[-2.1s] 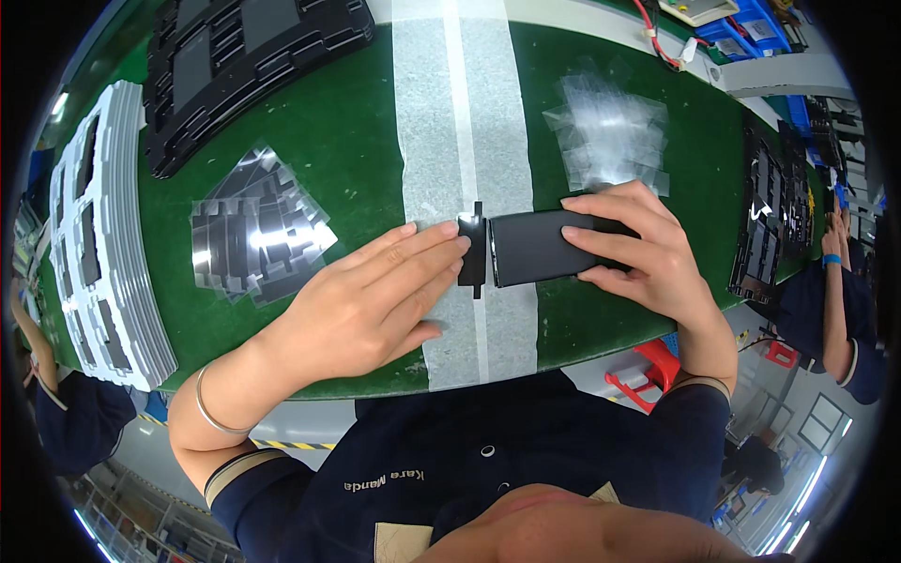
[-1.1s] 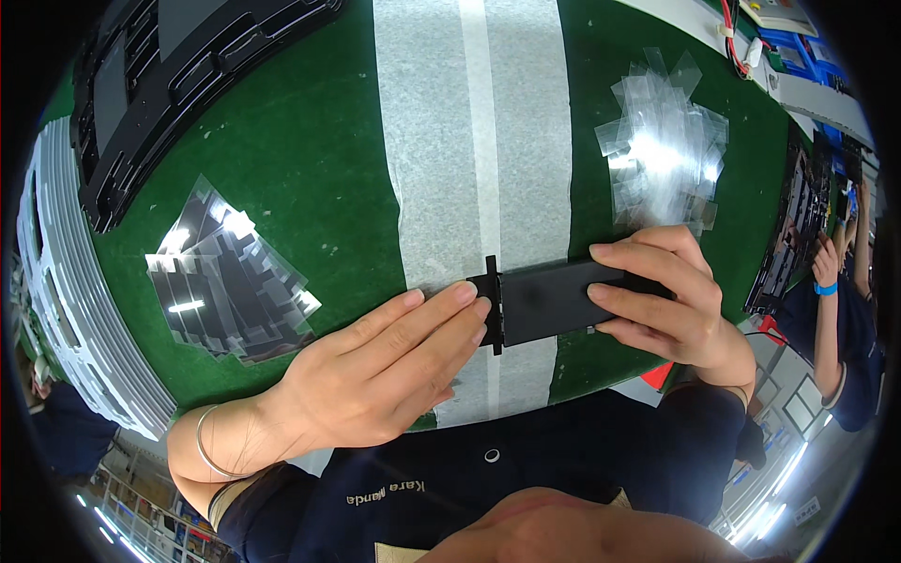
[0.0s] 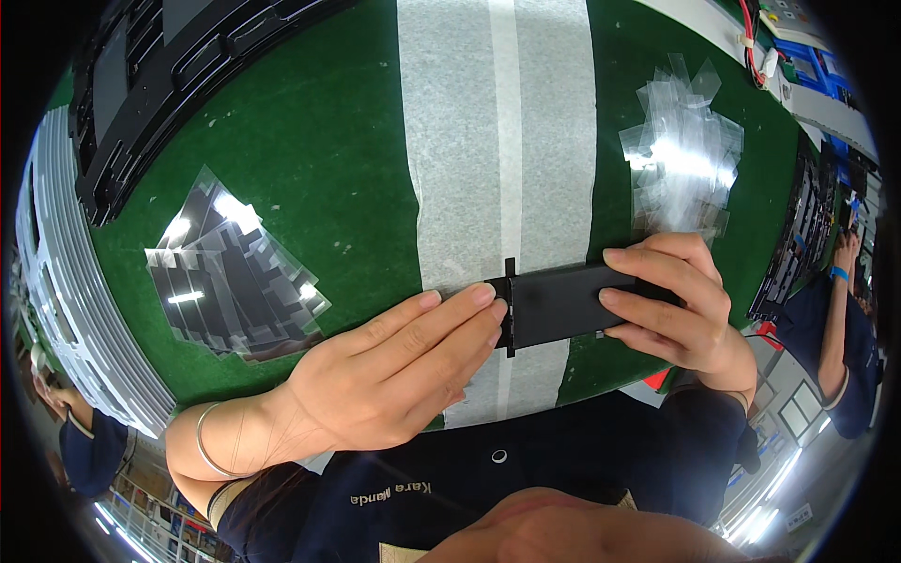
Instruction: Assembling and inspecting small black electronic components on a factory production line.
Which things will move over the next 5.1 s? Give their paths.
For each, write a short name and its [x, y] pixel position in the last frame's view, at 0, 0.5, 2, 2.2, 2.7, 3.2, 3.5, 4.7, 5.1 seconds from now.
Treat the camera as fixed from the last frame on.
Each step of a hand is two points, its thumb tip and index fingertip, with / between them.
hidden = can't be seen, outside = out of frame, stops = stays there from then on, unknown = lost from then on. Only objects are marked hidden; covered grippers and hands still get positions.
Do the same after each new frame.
black rectangular battery: [577, 301] hidden [583, 282] [581, 294] [503, 444] [491, 411] [491, 421] [547, 416] [484, 437]
black adhesive strip with tabs: [504, 307] [505, 307] [507, 279] [505, 273] [464, 430] [476, 396] [481, 401] [546, 413] [478, 423]
clear plastic backing film: [476, 304] [476, 305] [476, 284] [469, 275] [455, 410] [693, 240] [693, 235] hidden hidden
left hand: [444, 386]/[482, 332] [447, 385]/[482, 332] [451, 388]/[485, 360] [446, 427]/[463, 444] [478, 454]/[491, 409] [481, 407]/[492, 393] [477, 411]/[475, 411] [540, 453]/[499, 466] [470, 429]/[478, 409]

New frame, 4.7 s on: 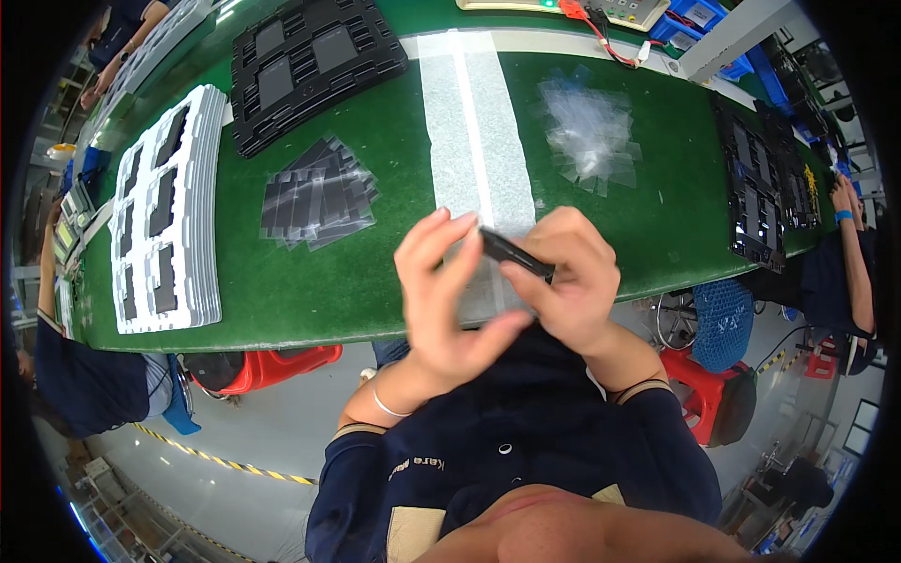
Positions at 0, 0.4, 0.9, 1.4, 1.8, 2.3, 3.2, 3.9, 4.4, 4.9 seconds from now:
black rectangular battery: [518, 256] [472, 278] [486, 276] [474, 273] [486, 268] [480, 281] [478, 280] [492, 292] [476, 288] [466, 279]
black adhesive strip with tabs: [515, 251] [464, 258] [485, 272] [464, 263] [493, 230] [501, 248] [492, 241] [521, 267] [491, 256] [469, 243]
left hand: [526, 307]/[464, 222] [462, 280]/[466, 261] [489, 291]/[480, 258] [468, 282]/[460, 262] [474, 292]/[493, 263] [473, 293]/[501, 283] [453, 285]/[492, 278] [481, 304]/[503, 298] [456, 297]/[485, 295] [446, 287]/[476, 283]
right hand: [500, 274]/[510, 253] [504, 271]/[513, 245] [487, 289]/[509, 242] [510, 276]/[506, 239] [522, 256]/[526, 241] [499, 272]/[480, 230] [539, 250]/[544, 206] [501, 249]/[490, 245] [500, 209]/[479, 248] [502, 252]/[505, 252]

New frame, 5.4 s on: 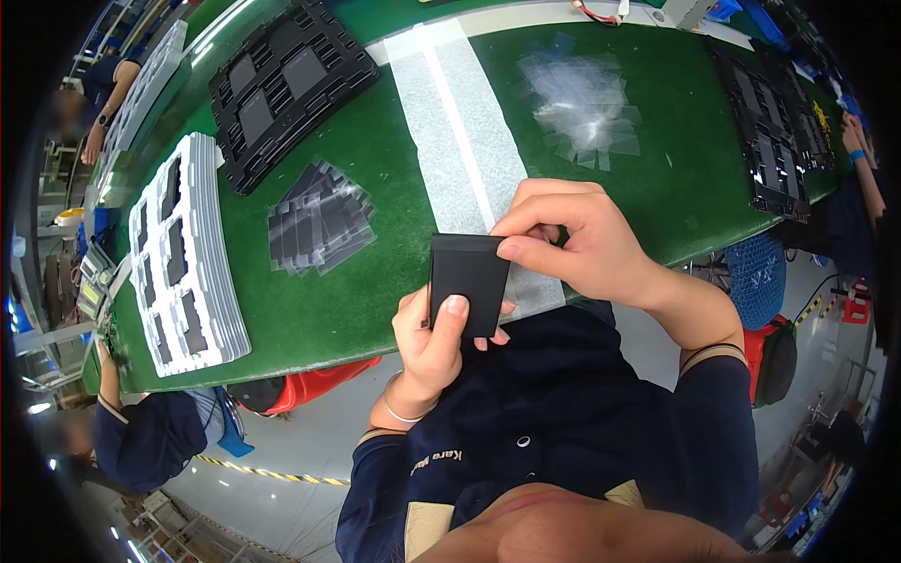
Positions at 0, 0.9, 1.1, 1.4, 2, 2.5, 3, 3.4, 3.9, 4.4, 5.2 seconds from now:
black rectangular battery: [467, 286] [486, 295] [465, 282] [468, 279] [251, 56] [283, 39] stops
black adhesive strip with tabs: [469, 243] [494, 264] [469, 239] [475, 238] hidden hidden hidden hidden hidden hidden hidden
clear sheet of black adhesive strips: hidden hidden hidden hidden hidden [322, 203] [314, 217] [303, 229] [436, 250] [460, 218] [458, 214]
black adhesive strip with tabs: hidden hidden hidden hidden hidden hidden hidden hidden [467, 240] [481, 209] [481, 199]
left hand: [453, 292]/[487, 280] [485, 301]/[502, 300] [456, 291]/[490, 283] [460, 292]/[489, 285] [263, 59]/[255, 54] [285, 57]/[279, 48] [300, 242]/[295, 195] [293, 215]/[279, 203] [431, 225]/[429, 181] [454, 193]/[451, 175] [250, 78]/[223, 77]
right hand: [505, 252]/[497, 245] [472, 265]/[488, 260] [469, 197]/[464, 247] [467, 240]/[466, 244] [507, 207]/[500, 201] [509, 248]/[507, 243] [509, 233]/[503, 226] [505, 199]/[500, 196] [482, 231]/[450, 230] [515, 187]/[517, 178] [774, 347]/[802, 352]

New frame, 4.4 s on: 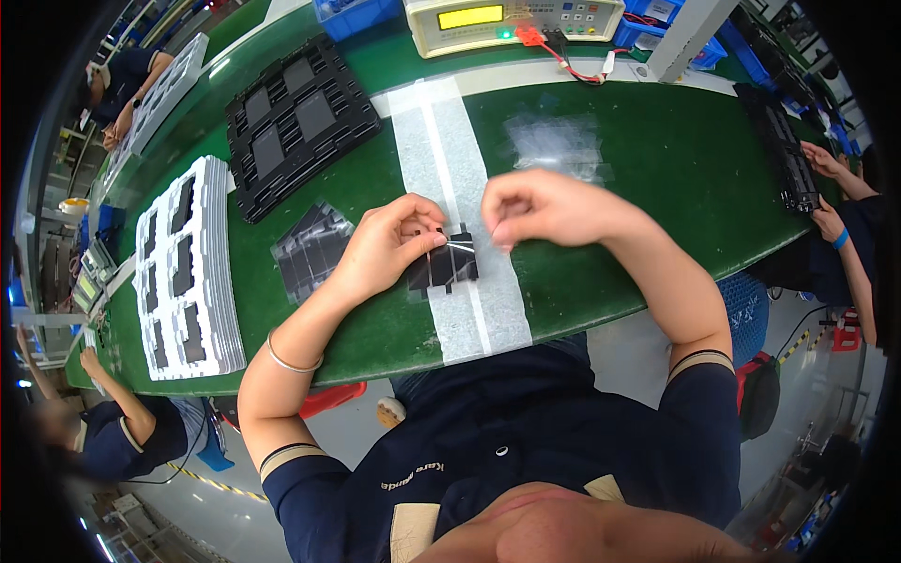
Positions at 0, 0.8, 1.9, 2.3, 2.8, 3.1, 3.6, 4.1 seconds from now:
black rectangular battery: [258, 106] [251, 110] [407, 209] [434, 259] [451, 293] [451, 283] [462, 280] [425, 270]
left hand: [442, 239]/[441, 223] [265, 106]/[240, 101] [420, 207]/[420, 183] [438, 256]/[469, 247] [459, 298]/[490, 329] [460, 291]/[491, 321] [475, 286]/[468, 310] [453, 285]/[459, 278]
right hand: [495, 238]/[498, 230] [689, 372]/[713, 374] [469, 179]/[465, 172] [458, 228]/[463, 227] [511, 273]/[431, 242] [510, 248]/[432, 236] [475, 252]/[492, 248] [482, 316]/[431, 268]

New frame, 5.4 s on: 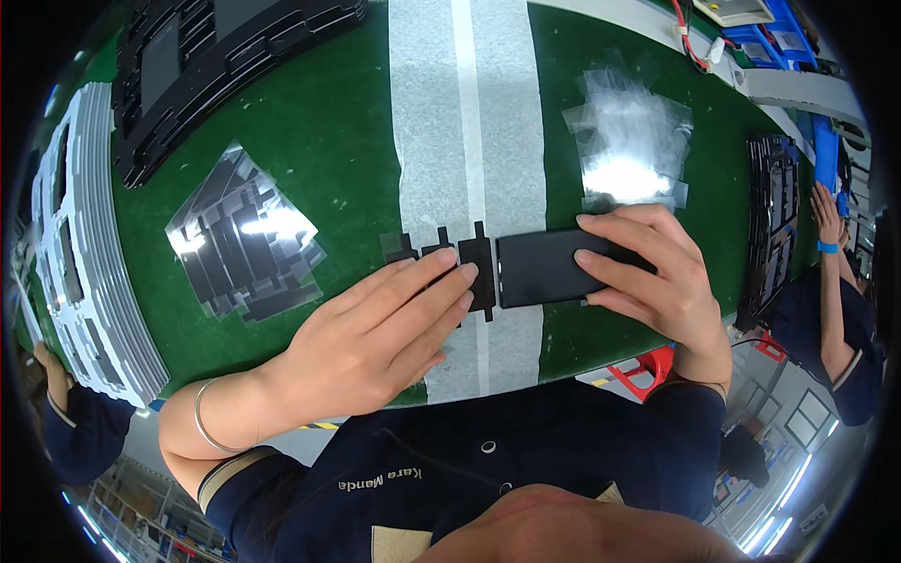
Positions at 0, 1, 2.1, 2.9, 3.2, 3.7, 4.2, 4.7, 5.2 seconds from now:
black rectangular battery: [560, 265] [550, 279] [551, 280] [547, 275] [556, 275] [521, 339] [443, 417] [459, 416] [463, 408]
clear sheet of black adhesive strips: [439, 273] [440, 275] [442, 275] [437, 269] [449, 270] [495, 293] [437, 414] [475, 415] [477, 409]
black adhesive strip with tabs: [477, 272] [479, 281] [480, 282] [478, 277] [484, 276] [495, 286] [441, 393] [468, 390] [471, 384]
left hand: [421, 357]/[453, 298] [429, 350]/[455, 310] [430, 348]/[457, 313] [427, 346]/[454, 306] [428, 350]/[458, 312] [440, 402]/[426, 349] [439, 411]/[443, 390] [459, 414]/[459, 401] [461, 409]/[460, 396]
right hand: [598, 309]/[591, 256] [602, 312]/[585, 263] [605, 311]/[584, 262] [600, 305]/[581, 258] [584, 305]/[569, 262] [542, 357]/[538, 360] [503, 397]/[517, 376] [510, 391]/[572, 337] [509, 383]/[584, 330]

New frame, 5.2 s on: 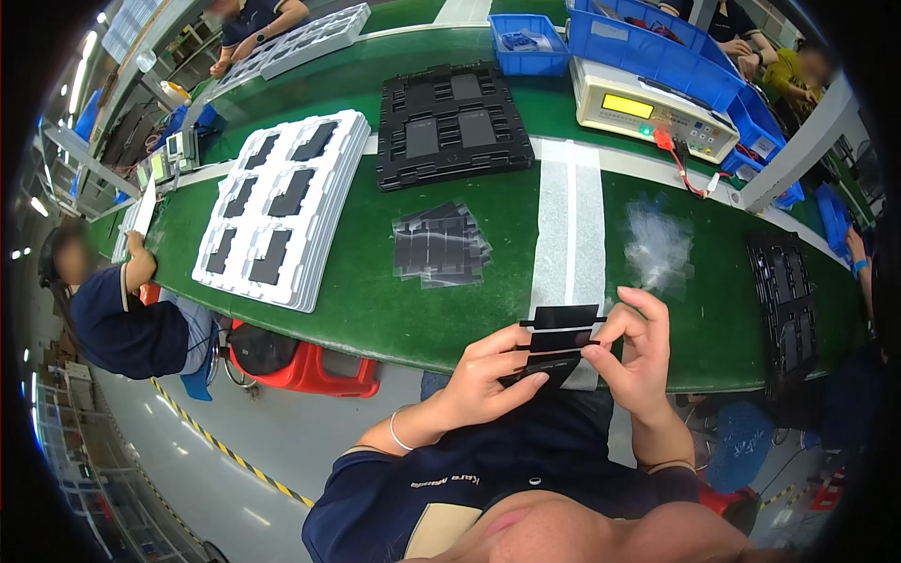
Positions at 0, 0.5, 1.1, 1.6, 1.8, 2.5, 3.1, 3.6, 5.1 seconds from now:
black rectangular battery: [546, 373] [537, 370] [536, 383] [541, 385] [548, 387] [534, 380] [523, 374] [506, 374] [518, 360]
clear sheet of black adhesive strips: [563, 331] [589, 298] [574, 295] [575, 296] [574, 301] stops
black adhesive strip with tabs: [555, 358] [545, 350] [543, 378] [547, 378] [553, 382] [538, 373] [525, 365] [507, 370] [516, 341]
left hand: [544, 377]/[547, 359] [536, 367]/[540, 356] [532, 391]/[552, 368] [536, 392]/[556, 368] [535, 394]/[554, 371] [526, 402]/[539, 376] [512, 380]/[527, 363] [505, 386]/[521, 367] [510, 356]/[519, 344]
right hand: [580, 350]/[619, 288] [606, 323]/[632, 261] [589, 333]/[589, 305] [574, 350]/[568, 313] [572, 362]/[564, 320] [576, 393]/[564, 363] [599, 385]/[590, 368] [592, 350]/[585, 333] [593, 344]/[590, 331]

